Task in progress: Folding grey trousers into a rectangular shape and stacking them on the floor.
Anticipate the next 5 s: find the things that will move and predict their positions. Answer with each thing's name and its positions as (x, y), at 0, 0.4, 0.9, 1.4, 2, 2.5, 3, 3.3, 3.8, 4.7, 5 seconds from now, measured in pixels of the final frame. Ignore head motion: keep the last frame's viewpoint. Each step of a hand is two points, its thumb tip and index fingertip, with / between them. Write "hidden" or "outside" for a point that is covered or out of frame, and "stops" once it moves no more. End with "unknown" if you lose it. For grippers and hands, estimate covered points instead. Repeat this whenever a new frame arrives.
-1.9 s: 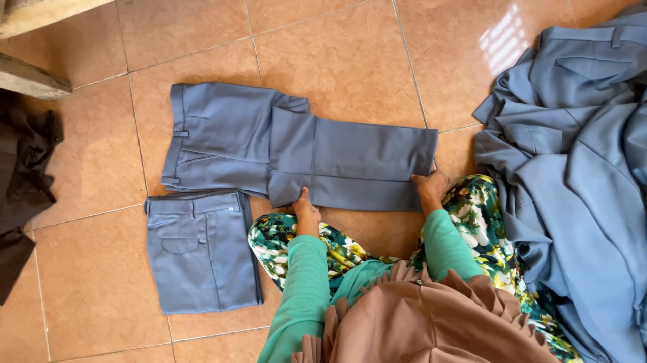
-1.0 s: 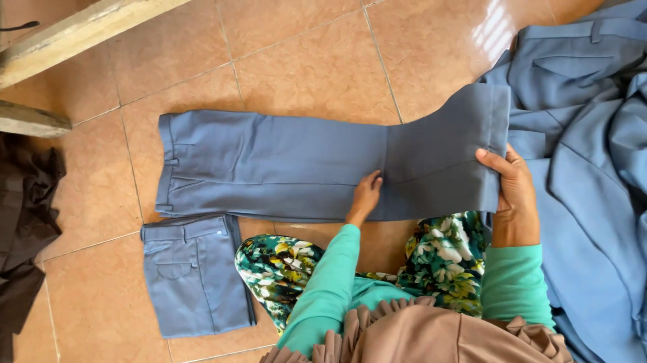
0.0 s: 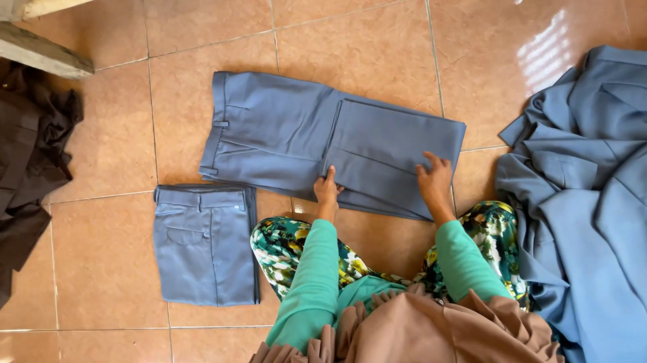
grey trousers: (332, 144) (330, 145) (340, 144) (337, 144) (339, 146) (335, 143) (336, 144) (377, 151) (376, 152) (374, 155) (365, 152)
left hand: (332, 166)/(332, 176) (333, 183)/(332, 189) (299, 186)/(300, 187) (296, 191)/(288, 189) (301, 195)/(288, 186) (306, 192)/(294, 179) (342, 196)/(338, 172) (374, 208)/(381, 181) (318, 168)/(338, 165) (317, 197)/(311, 185) (349, 182)/(336, 166)
right hand: (417, 168)/(425, 155) (441, 188)/(460, 171) (390, 200)/(387, 185) (377, 209)/(379, 194) (379, 212)/(382, 210) (399, 198)/(395, 193) (455, 170)/(466, 161) (482, 160)/(494, 135) (353, 152)/(367, 128) (429, 188)/(421, 167) (374, 186)/(376, 169)

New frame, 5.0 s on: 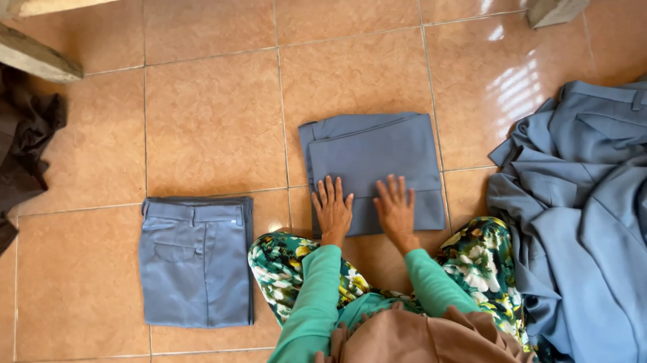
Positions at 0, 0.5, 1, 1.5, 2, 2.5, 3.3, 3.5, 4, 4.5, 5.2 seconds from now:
grey trousers: (372, 171) (372, 171) (372, 171) (372, 171) (372, 171) (372, 171) (367, 178) (357, 195) (367, 181) (366, 178) (318, 200)
left hand: (351, 195)/(338, 179) (337, 189)/(324, 173) (335, 190)/(322, 174) (333, 189)/(321, 173) (334, 189)/(320, 173) (330, 190)/(316, 176) (337, 199)/(320, 202) (336, 213)/(318, 213) (388, 202)/(390, 207) (365, 219)/(348, 223) (280, 235)/(274, 221)
right hand: (376, 199)/(378, 182) (412, 156)/(422, 140) (388, 110)/(403, 113) (437, 99)/(452, 103) (395, 157)/(396, 139) (403, 194)/(414, 175) (393, 243)/(396, 200) (411, 231)/(397, 202) (396, 222)/(408, 222) (401, 220)/(397, 221) (374, 152)/(374, 144)

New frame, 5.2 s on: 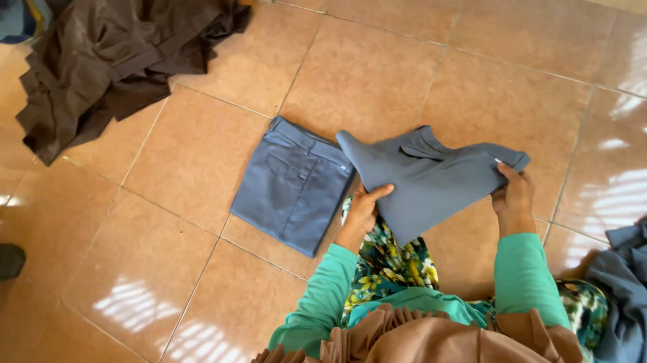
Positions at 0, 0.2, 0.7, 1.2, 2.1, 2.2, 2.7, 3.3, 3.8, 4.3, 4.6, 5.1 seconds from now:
grey trousers: (430, 182) (351, 150) (294, 177) stops
left hand: (389, 190)/(385, 179) (318, 180)/(306, 169) (281, 223)/(259, 224) (268, 209)/(245, 203) (374, 176)/(361, 155) (387, 179)/(374, 156) (430, 191)/(423, 166) (569, 262)/(576, 233) outside outside outside outside
right hand: (505, 167)/(505, 161) (424, 117)/(436, 111) (344, 160)/(356, 155) (354, 158)/(363, 146) (381, 179)/(389, 157) (392, 182)/(403, 161) (440, 196)/(455, 177) (582, 267)/(615, 259) outside outside outside outside

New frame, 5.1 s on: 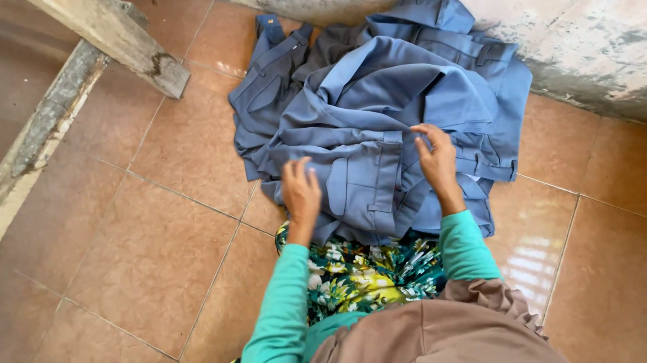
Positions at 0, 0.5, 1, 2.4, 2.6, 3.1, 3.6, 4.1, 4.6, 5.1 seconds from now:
grey trousers: (369, 151) (362, 156) (338, 133) (309, 174) (310, 175) (274, 226) (282, 221) (239, 256) (222, 275) (198, 316)
left hand: (312, 172)/(310, 159) (332, 217)/(325, 192) (263, 243)/(233, 240) (246, 299)/(261, 297) (259, 277)/(256, 286) (189, 325)/(179, 332) (190, 345)/(179, 352) (184, 341)/(223, 330) outside (209, 336)/(234, 342)
right hand: (418, 140)/(410, 130) (417, 161)/(403, 154) (317, 181)/(314, 170) (266, 285)/(266, 280) (271, 289)/(264, 284) (250, 288)/(239, 287) (276, 275)/(259, 275) (242, 309)/(232, 309) (268, 284)/(261, 284) (275, 294)/(251, 296)

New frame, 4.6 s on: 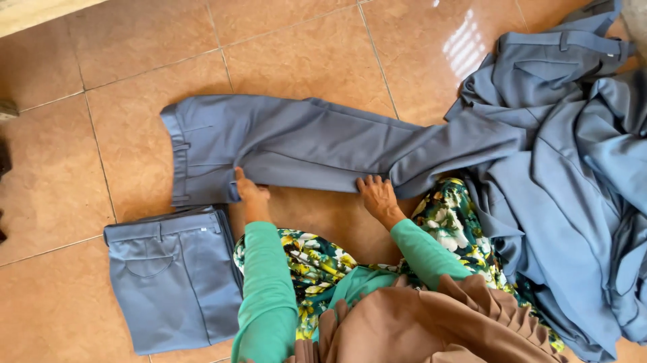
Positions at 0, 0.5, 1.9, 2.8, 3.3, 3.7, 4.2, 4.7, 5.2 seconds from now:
grey trousers: (344, 146) (291, 155) (310, 138) (318, 137) (320, 142) (313, 147) (336, 137) (288, 148) (288, 146)
left hand: (232, 161)/(240, 174) (282, 176)/(284, 197) (335, 108)/(333, 107) (354, 180)/(356, 172) (353, 183)/(352, 182) (353, 192)/(357, 172) (403, 184)/(410, 171) (300, 163)/(283, 167) (293, 182)/(286, 163)
right hand: (369, 189)/(363, 183) (363, 201)/(347, 184) (458, 129)/(463, 119) (457, 122)/(460, 120) (471, 122)/(474, 122) (456, 132)/(462, 132) (465, 101)/(467, 74) (359, 147)/(362, 132) (389, 169)/(397, 160)

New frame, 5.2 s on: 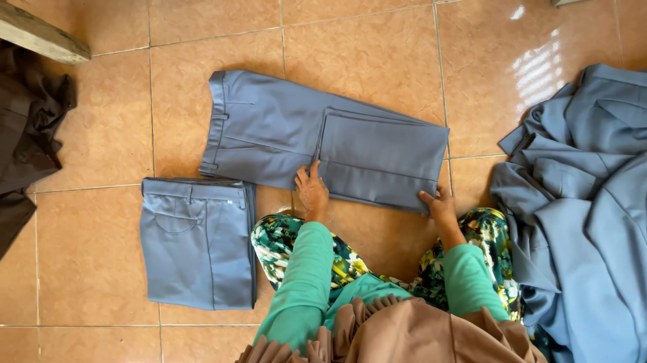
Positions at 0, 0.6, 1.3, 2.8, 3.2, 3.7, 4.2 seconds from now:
grey trousers: (323, 143) (418, 151) (392, 153) (372, 152) (373, 151) (377, 154) (385, 153)
left hand: (320, 181)/(318, 161) (433, 214)/(435, 198) (333, 169)/(332, 173) (392, 209)/(391, 227) (383, 200)/(373, 200) (315, 190)/(302, 186) (316, 192)/(314, 199)
right hand: (422, 191)/(433, 183) (495, 172)/(511, 147) (403, 208)/(412, 187) (401, 212)/(401, 206) (410, 214)/(433, 198) (417, 220)/(420, 218) (421, 230)/(424, 226)

